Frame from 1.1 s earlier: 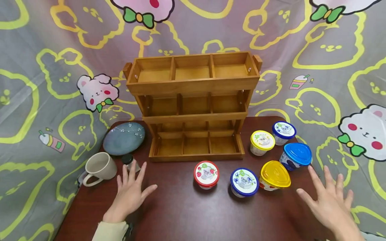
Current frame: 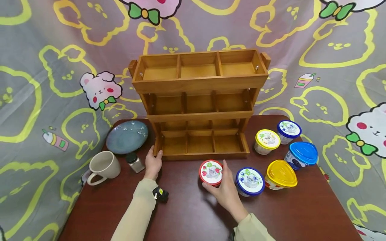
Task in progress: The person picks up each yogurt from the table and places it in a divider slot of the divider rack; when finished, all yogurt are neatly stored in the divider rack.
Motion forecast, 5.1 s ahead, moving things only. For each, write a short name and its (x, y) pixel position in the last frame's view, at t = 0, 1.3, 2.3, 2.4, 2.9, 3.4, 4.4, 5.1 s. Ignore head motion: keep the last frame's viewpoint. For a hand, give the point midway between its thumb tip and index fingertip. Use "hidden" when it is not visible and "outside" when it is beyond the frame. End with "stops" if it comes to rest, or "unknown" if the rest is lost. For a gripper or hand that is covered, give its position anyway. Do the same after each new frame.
red-rimmed yogurt cup: (211, 173) (206, 166) (176, 137) (174, 137) (172, 139) stops
right hand: (214, 173) (206, 166) (176, 136) (174, 136) (173, 138) (171, 142) (172, 141) (215, 141)

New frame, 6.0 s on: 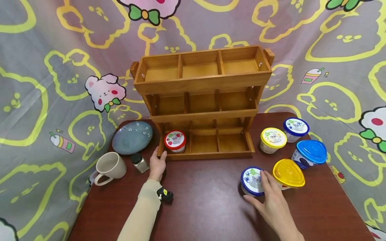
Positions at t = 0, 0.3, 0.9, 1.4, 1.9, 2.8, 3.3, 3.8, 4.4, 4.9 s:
navy-rimmed yogurt cup: (253, 182) (251, 181) (246, 183) (247, 185) (247, 183) (212, 137) (203, 136) stops
right hand: (254, 185) (251, 181) (244, 181) (248, 183) (247, 181) (213, 135) (203, 135) (204, 137) (204, 137) (213, 137)

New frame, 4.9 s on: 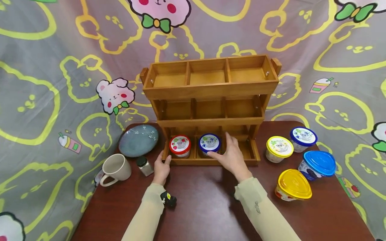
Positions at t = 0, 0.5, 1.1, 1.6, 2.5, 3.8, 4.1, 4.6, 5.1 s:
yogurt cup with triangular yellow lid: (294, 185) (294, 185) (294, 184) (294, 183) (283, 169) (245, 143) (242, 144) stops
right hand: (218, 143) (300, 172) (300, 181) (297, 181) (285, 168) (248, 141) (245, 141) stops

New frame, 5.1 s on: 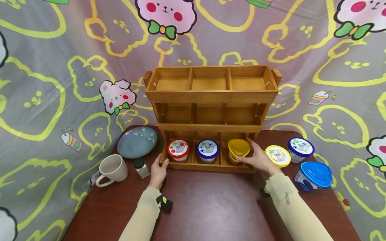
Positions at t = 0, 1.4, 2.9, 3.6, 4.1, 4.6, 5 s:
yellow-rimmed white yogurt cup: (277, 156) (275, 157) (275, 159) (281, 157) (291, 129) (234, 67) (177, 55)
right hand: (243, 148) (280, 154) (278, 157) (285, 155) (292, 127) (235, 62) (174, 48)

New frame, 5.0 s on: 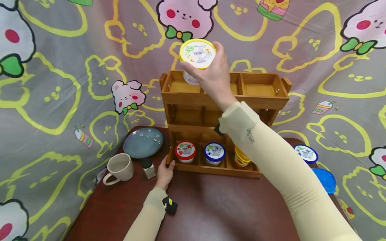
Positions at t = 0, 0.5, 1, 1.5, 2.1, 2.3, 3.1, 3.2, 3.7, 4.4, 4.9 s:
yellow-rimmed white yogurt cup: (197, 59) (181, 73) (182, 74) (181, 74) (185, 77) stops
right hand: (197, 52) (180, 67) (181, 71) (183, 67) (251, 63) (276, 100) (339, 179) (338, 179) (331, 177) (326, 179) (326, 183)

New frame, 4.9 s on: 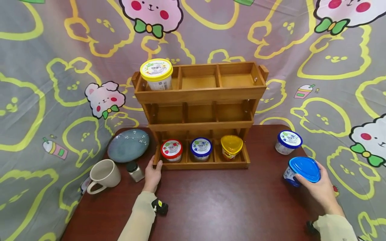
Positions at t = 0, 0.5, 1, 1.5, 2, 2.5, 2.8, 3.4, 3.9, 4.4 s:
yogurt cup with triangular blue lid: (302, 171) (302, 155) (305, 107) (244, 58) (201, 57) (200, 67) stops
right hand: (310, 168) (310, 150) (309, 101) (250, 50) (202, 48) (201, 60) (201, 60) (203, 58) (251, 41) (300, 85)

